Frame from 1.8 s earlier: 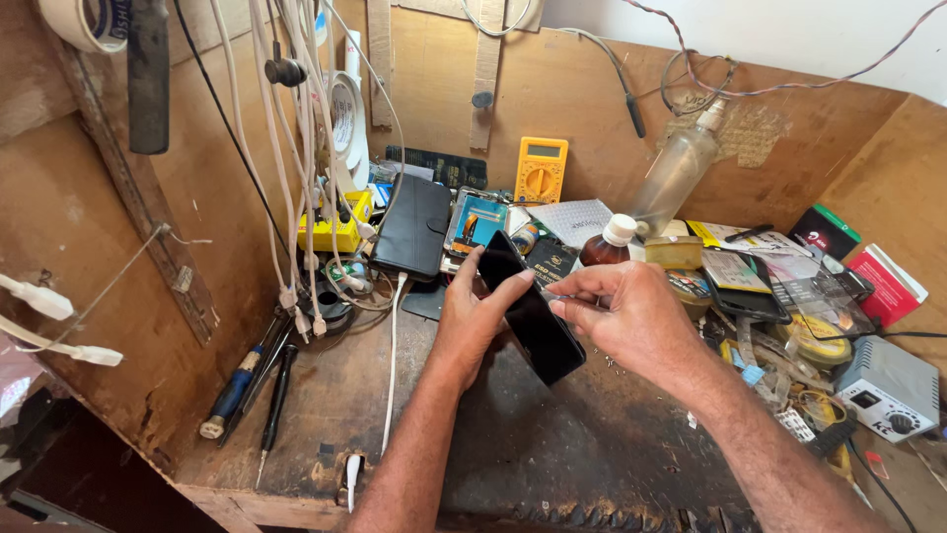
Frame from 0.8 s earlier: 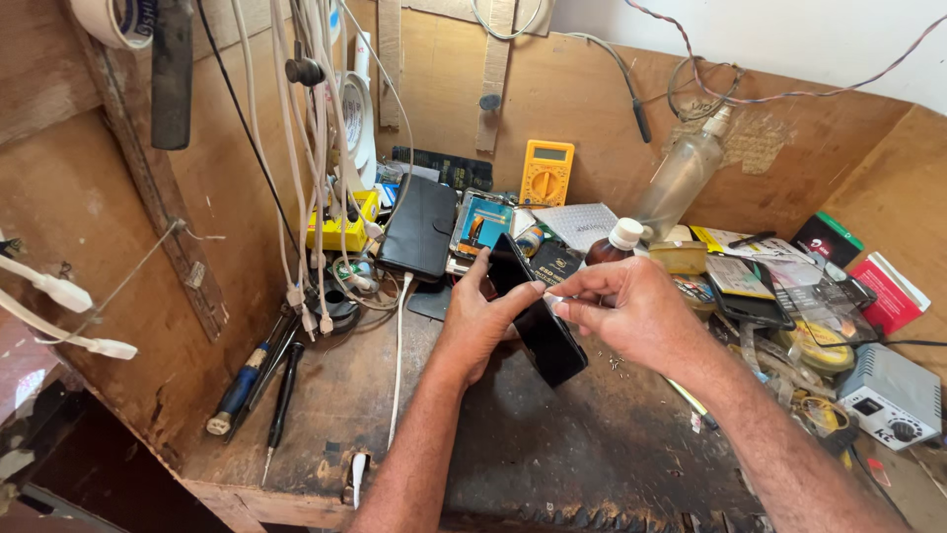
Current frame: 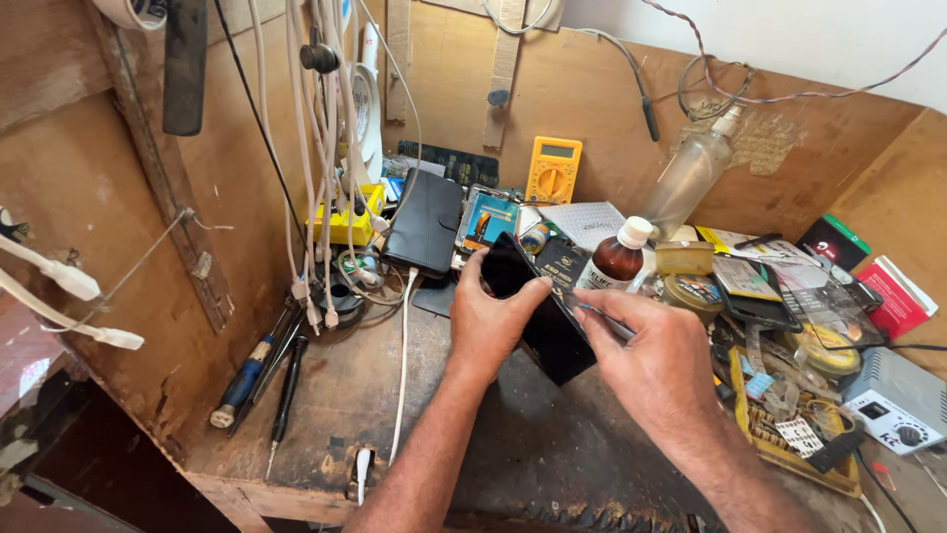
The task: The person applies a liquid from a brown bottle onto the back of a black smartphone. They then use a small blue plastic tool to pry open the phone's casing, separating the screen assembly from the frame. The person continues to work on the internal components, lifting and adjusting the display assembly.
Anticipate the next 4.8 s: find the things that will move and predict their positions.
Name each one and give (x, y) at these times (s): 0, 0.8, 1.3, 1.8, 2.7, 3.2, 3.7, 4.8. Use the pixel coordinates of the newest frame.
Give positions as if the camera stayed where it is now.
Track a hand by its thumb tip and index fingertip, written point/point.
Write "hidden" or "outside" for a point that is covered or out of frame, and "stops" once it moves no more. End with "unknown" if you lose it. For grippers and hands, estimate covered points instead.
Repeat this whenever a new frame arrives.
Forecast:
small pry tool with blue band: (599, 315) (595, 324) (591, 315) (587, 308) (585, 307) (583, 309) (572, 276) (554, 274)
right hand: (580, 316)/(582, 292) (574, 319)/(574, 299) (575, 324)/(570, 301) (576, 312)/(573, 302) (575, 314)/(570, 304) (572, 314)/(565, 305) (559, 282)/(546, 260) (553, 277)/(544, 265)

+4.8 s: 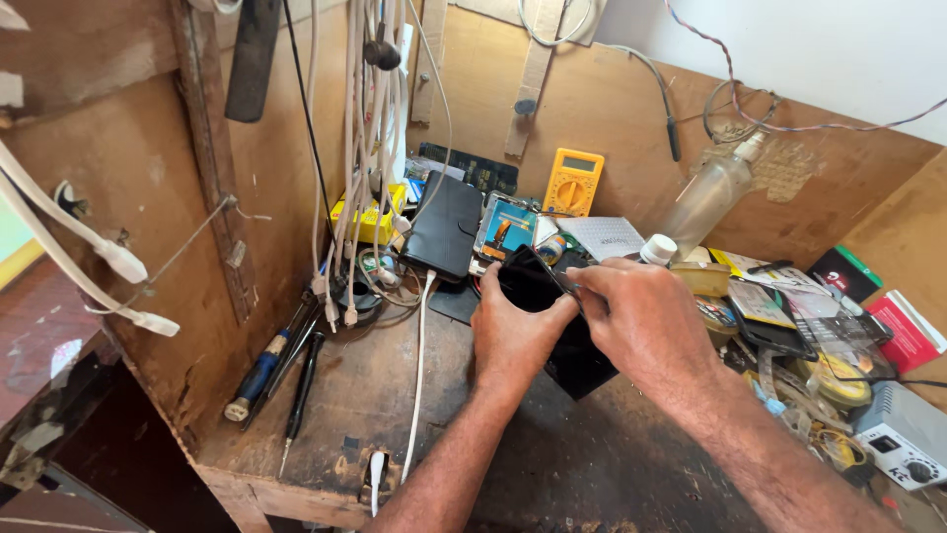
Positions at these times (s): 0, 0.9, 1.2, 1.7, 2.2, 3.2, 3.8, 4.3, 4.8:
small pry tool with blue band: (583, 289) (591, 285) (594, 288) (589, 286) (591, 288) (592, 287) (592, 290) (596, 292) (598, 300)
left hand: (572, 297)/(499, 264) (572, 302)/(497, 266) (576, 303)/(498, 266) (570, 300)/(502, 268) (571, 303)/(500, 268) (569, 304)/(503, 267) (575, 308)/(513, 264) (576, 309)/(522, 265) (564, 290)/(529, 271)
right hand: (582, 292)/(573, 279) (585, 291)/(577, 278) (589, 294)/(579, 279) (586, 290)/(577, 275) (586, 293)/(576, 274) (582, 291)/(576, 274) (588, 299)/(583, 292) (593, 299)/(587, 294) (589, 311)/(585, 301)

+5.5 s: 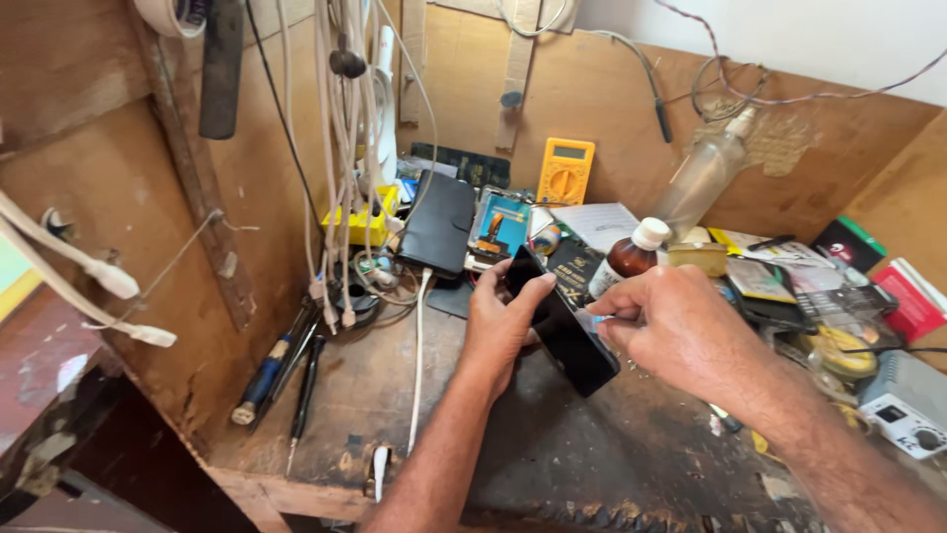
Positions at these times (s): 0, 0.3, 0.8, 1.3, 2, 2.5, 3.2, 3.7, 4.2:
small pry tool with blue band: (605, 318) (608, 319) (610, 321) (630, 353) (640, 366) (634, 361) (577, 275) (560, 266) (542, 254)
left hand: (545, 277)/(523, 259) (571, 298)/(523, 259) (573, 305)/(521, 258) (568, 307)/(523, 259) (576, 309)/(504, 263) (566, 311)/(505, 262) (566, 305)/(507, 251) (577, 304)/(520, 255) (575, 305)/(531, 262)
right hand: (599, 332)/(591, 305) (593, 330)/(596, 323) (601, 331)/(596, 311) (621, 367)/(610, 348) (623, 379)/(619, 348) (617, 370)/(616, 354) (559, 281)/(558, 268) (552, 271)/(554, 260) (546, 266)/(546, 254)

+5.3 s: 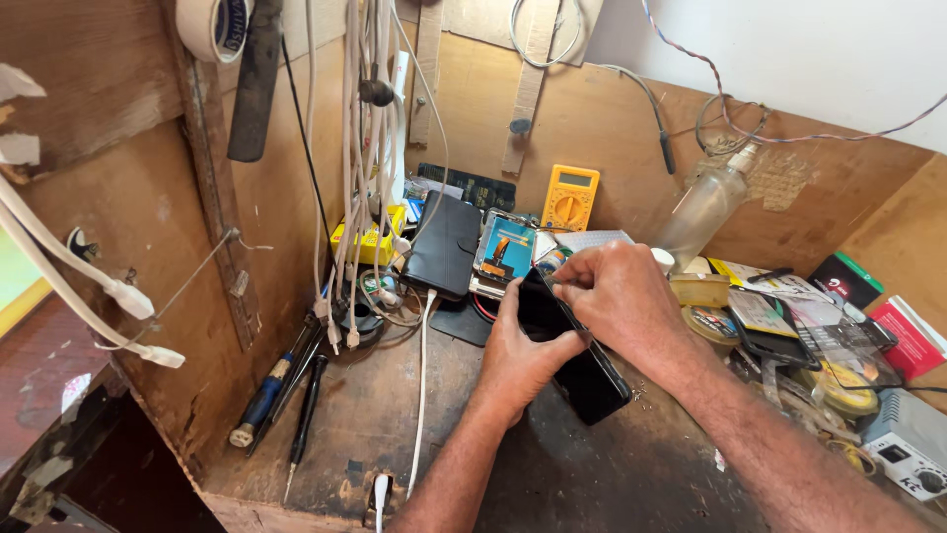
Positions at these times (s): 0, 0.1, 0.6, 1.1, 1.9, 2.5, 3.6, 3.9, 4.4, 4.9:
black smartphone: (573, 346) (572, 346) (573, 346) (575, 350) (566, 334) (555, 317) (560, 300) (590, 308) stops
small pry tool with blue band: (556, 277) (554, 275) (552, 269) (549, 273) (562, 263) (710, 347) (703, 371) (707, 379) (714, 393) (714, 393)
left hand: (585, 335)/(525, 277) (587, 334)/(539, 282) (588, 331)/(552, 286) (589, 336)/(533, 278) (578, 332)/(527, 272) (578, 325)/(492, 260) (593, 339)/(510, 235) (600, 352)/(553, 241) (596, 351)/(558, 252) (593, 354)/(559, 251)
right hand: (561, 291)/(560, 277) (559, 290)/(558, 279) (554, 286)/(553, 276) (553, 282)/(550, 270) (559, 269)/(561, 250) (702, 350)/(707, 330) (700, 361)/(715, 340) (669, 298)/(660, 268) (635, 279)/(609, 261) (631, 274)/(604, 243)

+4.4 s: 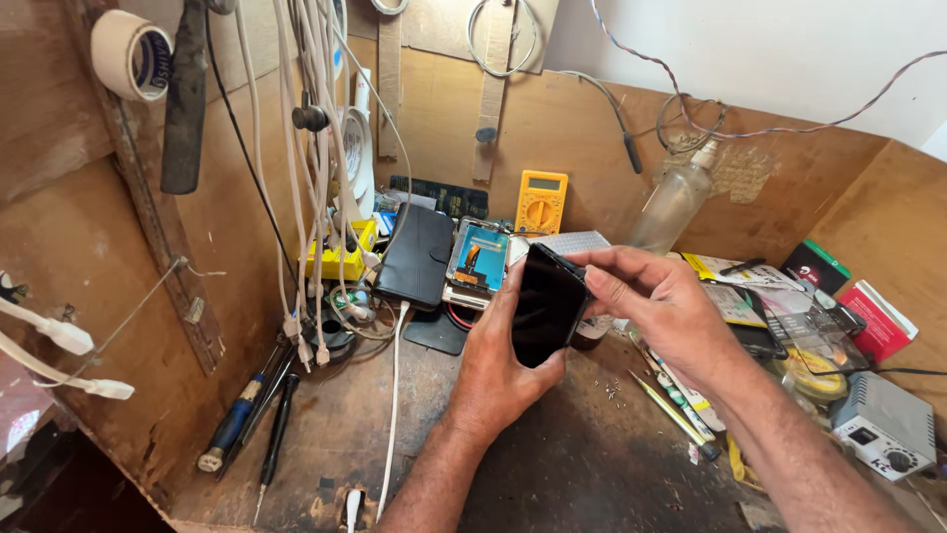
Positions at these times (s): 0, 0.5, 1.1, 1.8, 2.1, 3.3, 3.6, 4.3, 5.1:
black smartphone: (547, 306) (547, 306) (558, 311) (511, 290) (517, 300) (526, 306) (510, 292) (494, 289) (494, 294)
small pry tool with blue band: (678, 388) (678, 388) (678, 388) (678, 388) (678, 388) (678, 388) (678, 388) (674, 368) (579, 359)
left hand: (560, 352)/(517, 256) (558, 355)/(517, 256) (558, 358)/(527, 261) (523, 302)/(495, 260) (526, 305)/(511, 270) (554, 339)/(515, 271) (545, 337)/(476, 256) (509, 296)/(508, 280) (507, 295)/(512, 287)
right hand: (590, 279)/(567, 262) (585, 274)/(559, 246) (585, 279)/(543, 239) (579, 332)/(570, 309) (563, 363)/(558, 341) (565, 368)/(563, 349) (581, 359)/(577, 339) (660, 375)/(679, 361) (579, 366)/(577, 337)

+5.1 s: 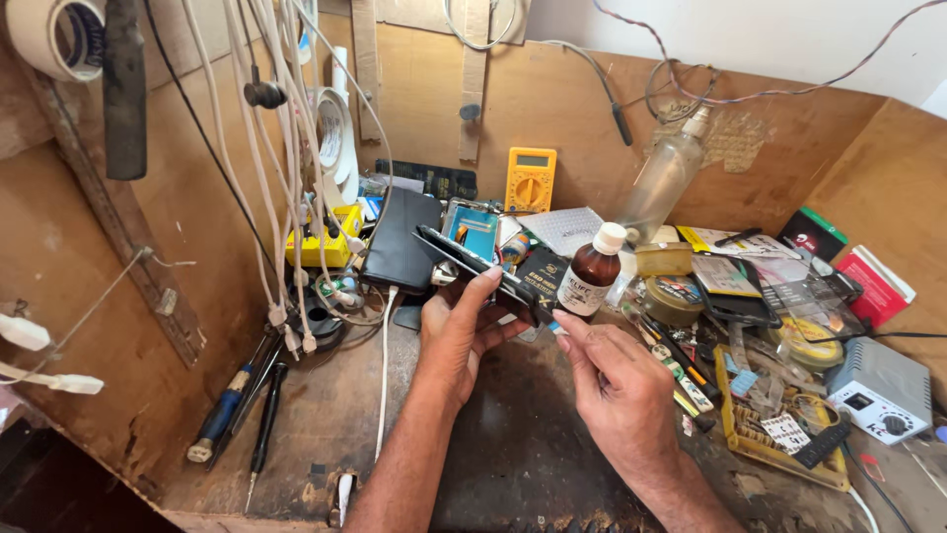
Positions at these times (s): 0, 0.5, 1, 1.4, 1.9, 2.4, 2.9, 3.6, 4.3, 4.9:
small pry tool with blue band: (564, 335) (553, 339) (547, 354) (549, 352) (542, 353) (544, 353) (559, 346) (555, 352) (545, 326) (546, 336)
left hand: (490, 273)/(497, 265) (494, 269)/(495, 263) (422, 256)/(462, 242) (432, 264)/(473, 243) (430, 258)/(479, 248) (439, 257)/(465, 242) (460, 260)/(464, 242) (472, 266)/(454, 235) (507, 278)/(449, 231) (489, 270)/(455, 231)
right hand: (565, 342)/(562, 312) (552, 346)/(550, 321) (548, 353)/(535, 338) (550, 350)/(534, 341) (544, 350)/(529, 340) (548, 345)/(537, 337) (566, 334)/(545, 329) (553, 340)/(533, 331) (543, 337)/(538, 349) (551, 345)/(545, 356)

